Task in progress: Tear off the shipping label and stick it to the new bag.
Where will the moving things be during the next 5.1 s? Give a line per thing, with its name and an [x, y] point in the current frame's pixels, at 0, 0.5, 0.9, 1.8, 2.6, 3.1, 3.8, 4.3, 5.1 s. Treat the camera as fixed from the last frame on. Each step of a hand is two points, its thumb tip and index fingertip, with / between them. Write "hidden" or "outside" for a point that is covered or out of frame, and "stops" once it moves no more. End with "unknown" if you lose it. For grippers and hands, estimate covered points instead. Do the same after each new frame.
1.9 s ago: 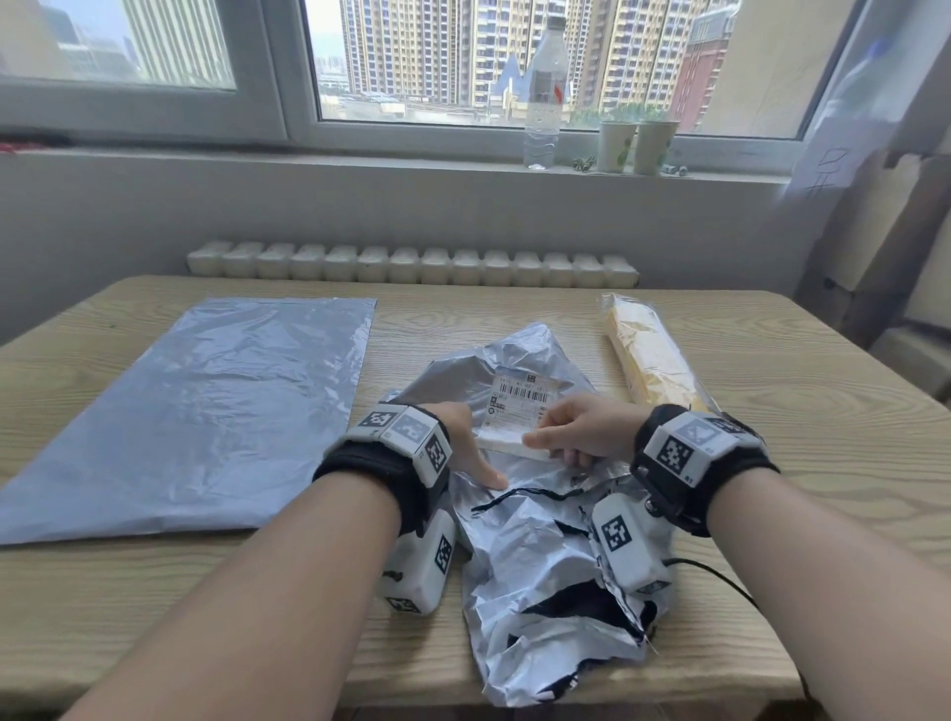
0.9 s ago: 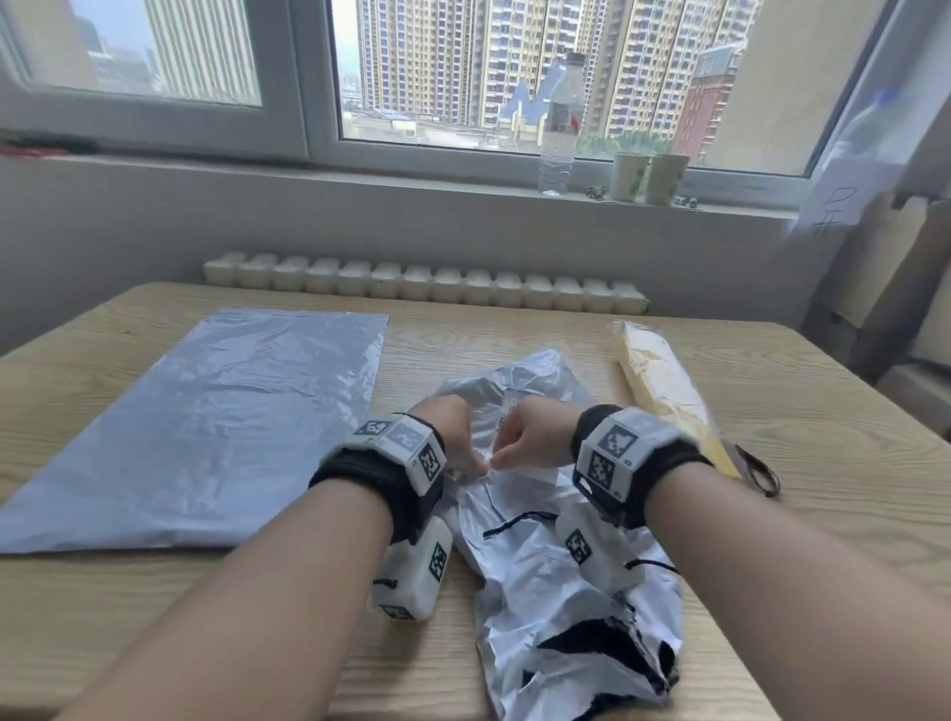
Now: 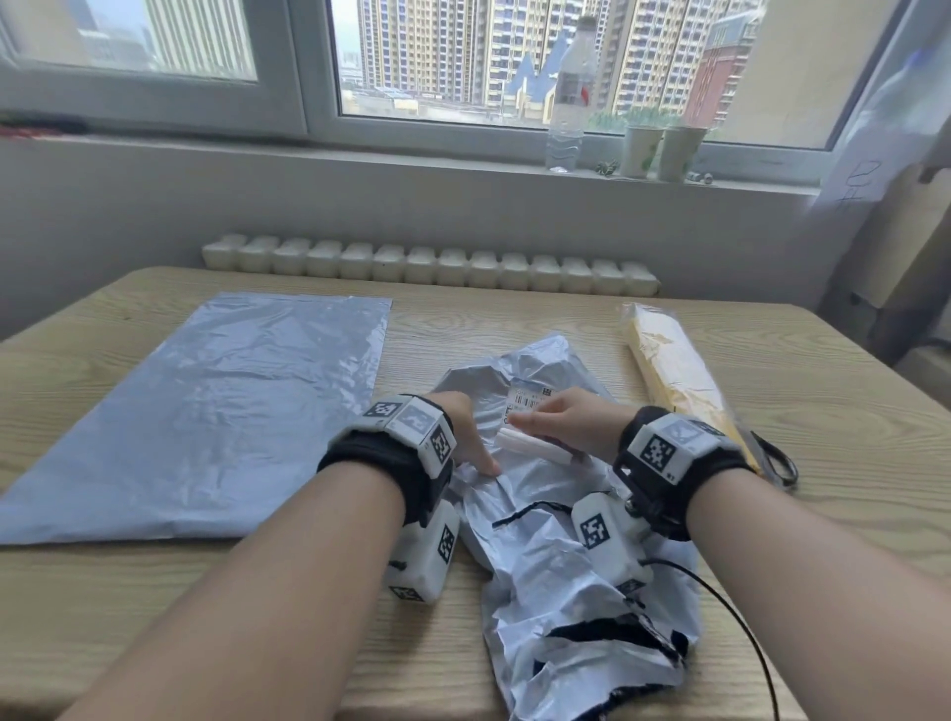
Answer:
white shipping label: [525, 413] [525, 419] [535, 420] [538, 419] [537, 434] [530, 429] [539, 430] [539, 422] [542, 416]
left hand: [503, 468]/[462, 455] [516, 469]/[469, 449] [509, 475]/[487, 447] [548, 482]/[501, 461] [531, 494]/[510, 464] [480, 502]/[468, 492] [528, 454]/[487, 433] [522, 458]/[480, 432] [543, 461]/[510, 449]
right hand: [503, 418]/[529, 448] [517, 434]/[534, 440] [546, 464]/[558, 463] [557, 438]/[562, 450] [551, 450]/[546, 445] [511, 418]/[535, 429] [523, 428]/[540, 425] [537, 415]/[554, 419] [541, 424]/[565, 432]

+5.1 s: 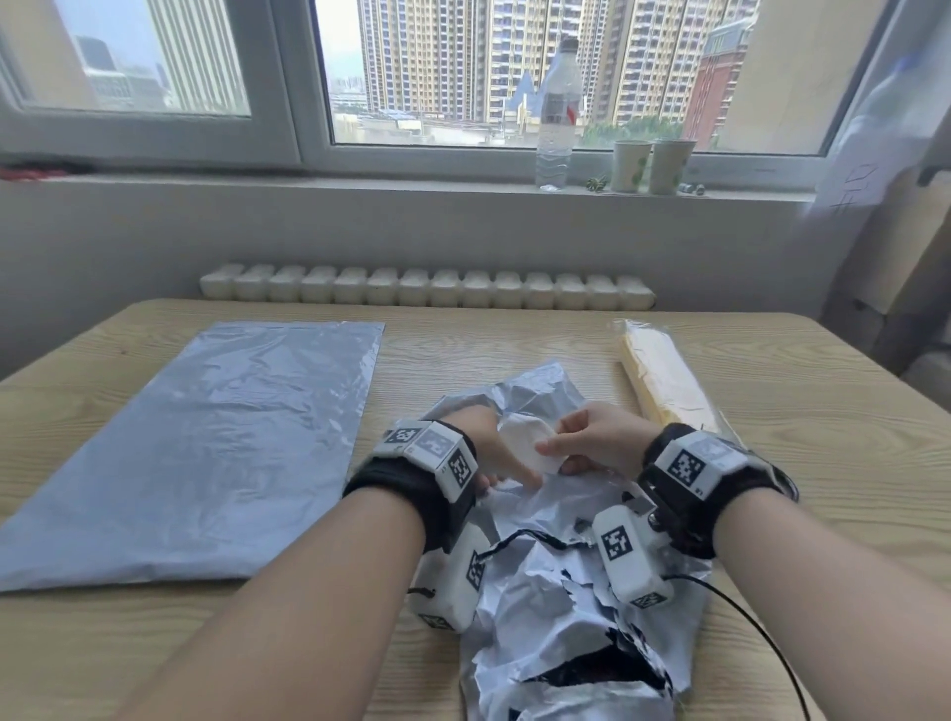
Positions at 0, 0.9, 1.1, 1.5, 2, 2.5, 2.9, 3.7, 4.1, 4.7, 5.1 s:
white shipping label: [529, 442] [533, 444] [527, 434] [535, 430] [532, 425] [533, 423] [534, 421] [537, 417] [539, 411] [545, 428] [546, 422]
left hand: [531, 489]/[498, 477] [505, 459]/[483, 438] [512, 466]/[480, 447] [506, 475]/[472, 428] [541, 478]/[499, 445] [533, 481]/[468, 405] [530, 483]/[469, 408] [528, 480]/[468, 411] [529, 489]/[470, 418] [516, 438]/[481, 432] [517, 450]/[479, 422]
right hand: [529, 449]/[553, 457] [512, 431]/[533, 437] [516, 434]/[536, 435] [535, 421]/[541, 424] [537, 451]/[546, 441] [538, 422]/[548, 422] [542, 415]/[549, 415] [547, 405]/[552, 403] [549, 394]/[556, 405] [565, 428]/[550, 403] [545, 430]/[561, 387]

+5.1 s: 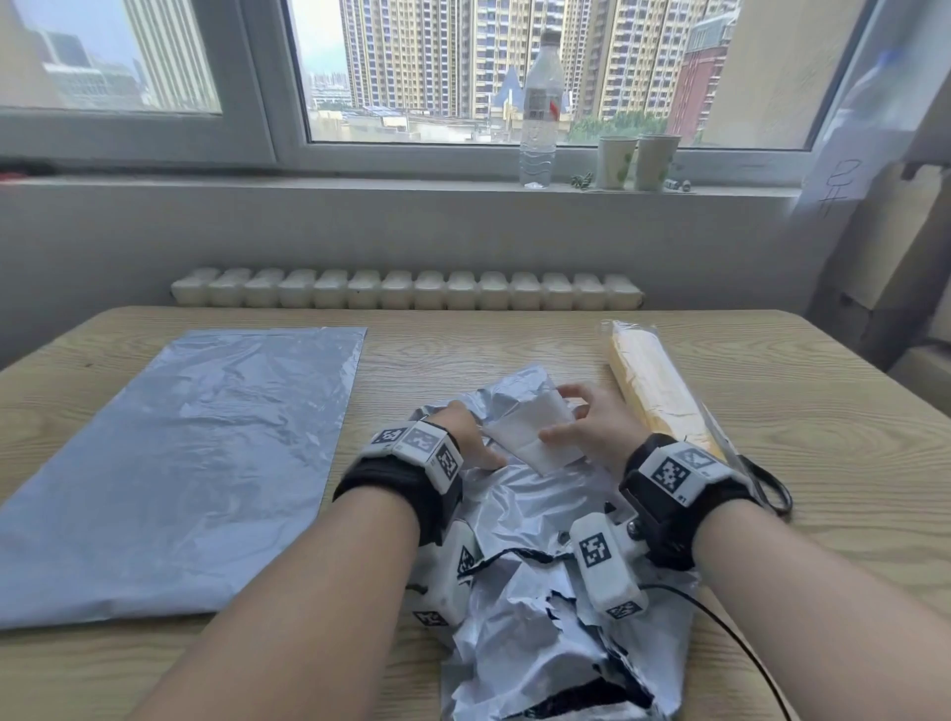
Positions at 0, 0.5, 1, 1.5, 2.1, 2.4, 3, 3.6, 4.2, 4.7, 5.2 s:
white shipping label: [533, 430] [528, 418] [527, 413] [530, 412] [531, 406] [533, 405] [537, 407] [543, 417] [555, 425] [553, 425] [563, 425]
left hand: [504, 460]/[464, 431] [502, 458]/[474, 440] [527, 468]/[482, 449] [523, 468]/[477, 445] [497, 467]/[472, 454] [507, 450]/[473, 438] [502, 454]/[478, 414] [500, 457]/[467, 405] [499, 456]/[483, 443] [506, 447]/[482, 452] [507, 443]/[477, 446]
right hand: [532, 439]/[548, 393] [528, 410]/[549, 413] [530, 400]/[553, 409] [533, 395]/[551, 408] [529, 384]/[547, 408] [536, 388]/[552, 409] [549, 383]/[551, 403] [558, 415]/[561, 411] [578, 429]/[579, 416] [576, 420]/[577, 417] [585, 423]/[582, 418]

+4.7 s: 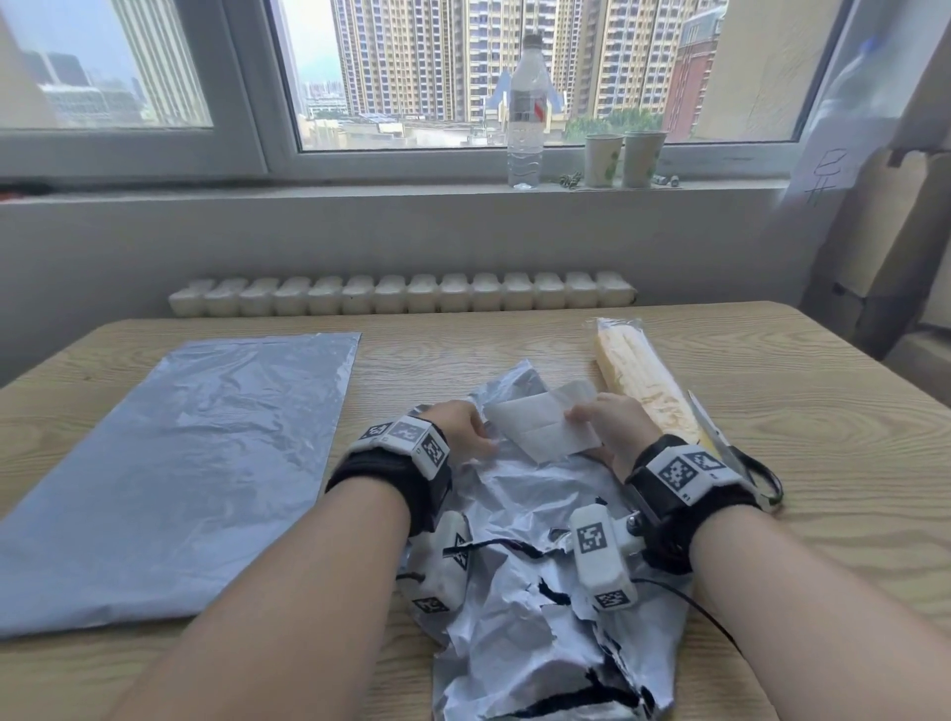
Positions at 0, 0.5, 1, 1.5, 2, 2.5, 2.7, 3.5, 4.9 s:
white shipping label: [544, 422] [554, 422] [557, 418] [552, 415] [563, 409] [598, 373] [615, 340] [620, 366] [577, 388]
torn crumpled gray mailer bag: [532, 544] [535, 544] [534, 545] [536, 543] [537, 545] [536, 544] [542, 543] [529, 525] [457, 340]
left hand: [498, 445]/[475, 451] [500, 442]/[469, 445] [493, 440]/[473, 439] [521, 458]/[493, 445] [520, 458]/[485, 444] [521, 460]/[484, 442] [530, 459]/[488, 441] [476, 466]/[474, 447] [552, 360]/[537, 354]
right hand: [566, 416]/[567, 413] [576, 419]/[573, 415] [582, 411]/[573, 412] [571, 402]/[566, 404] [590, 391]/[588, 388] [619, 360]/[618, 366] [620, 329]/[615, 335] [613, 359]/[609, 370] [575, 414]/[585, 393]

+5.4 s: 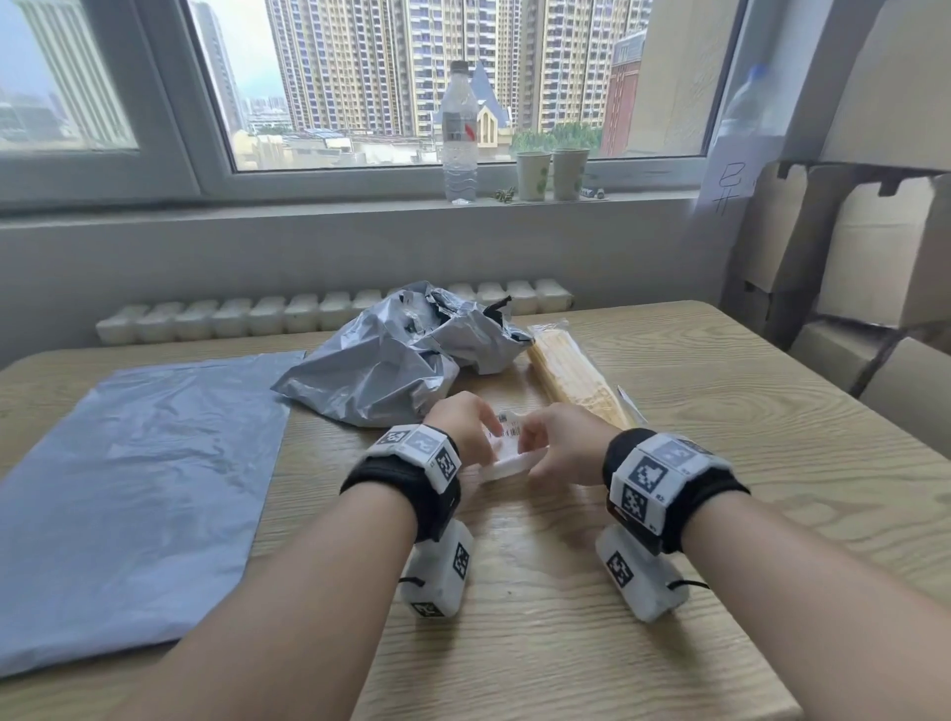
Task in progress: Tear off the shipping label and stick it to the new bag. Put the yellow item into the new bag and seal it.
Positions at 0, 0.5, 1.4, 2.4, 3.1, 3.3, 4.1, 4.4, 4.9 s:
smooth gray mailer bag: [134, 494] [134, 494] [21, 504] [3, 526] outside outside outside outside outside
yellow item in clear wrap: [580, 384] [580, 384] [580, 384] [580, 384] [580, 384] [580, 384] [579, 393] [596, 363] [443, 425]
left hand: [489, 462]/[501, 438] [506, 483]/[504, 437] [283, 521]/[237, 478] outside [253, 484]/[257, 478] [332, 503]/[284, 504] [307, 470]/[298, 459] [288, 474]/[297, 471] [221, 448]/[243, 407]
right hand: [526, 474]/[520, 459] [513, 468]/[516, 466] [310, 468]/[290, 479] [219, 531]/[220, 530] [278, 592]/[229, 597] [358, 486]/[339, 482] [587, 446]/[600, 382] [585, 403]/[621, 348] [511, 451]/[456, 387]

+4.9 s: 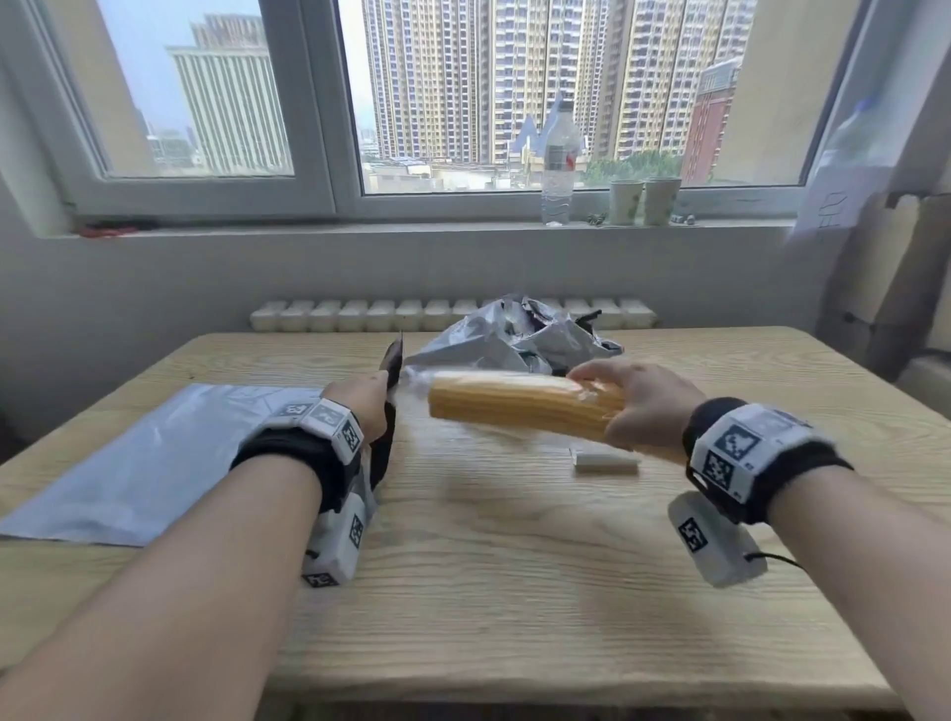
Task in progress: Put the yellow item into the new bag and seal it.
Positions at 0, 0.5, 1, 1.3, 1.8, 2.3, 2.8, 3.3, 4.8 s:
smooth gray mailer bag: [186, 458] [183, 456] [184, 456] [214, 447] [205, 448] [192, 448] [202, 452] [235, 453] [242, 448]
yellow item in clear wrap: [553, 406] [523, 411] [529, 419] [539, 414] [549, 420] [497, 438] [467, 433] [465, 455] hidden
left hand: [371, 409]/[383, 381] [382, 415]/[407, 380] [381, 407]/[419, 366] [409, 386]/[452, 350] [397, 398]/[438, 360] [381, 390]/[426, 352] [398, 397]/[429, 387] [419, 420]/[444, 406] [422, 436]/[430, 422]
right hand: [612, 433]/[565, 376] [572, 423]/[525, 374] [583, 415]/[539, 380] [594, 417]/[551, 380] [603, 414]/[562, 380] [546, 429]/[505, 391] [524, 440]/[493, 391] [531, 491]/[538, 460] [456, 447]/[455, 443]

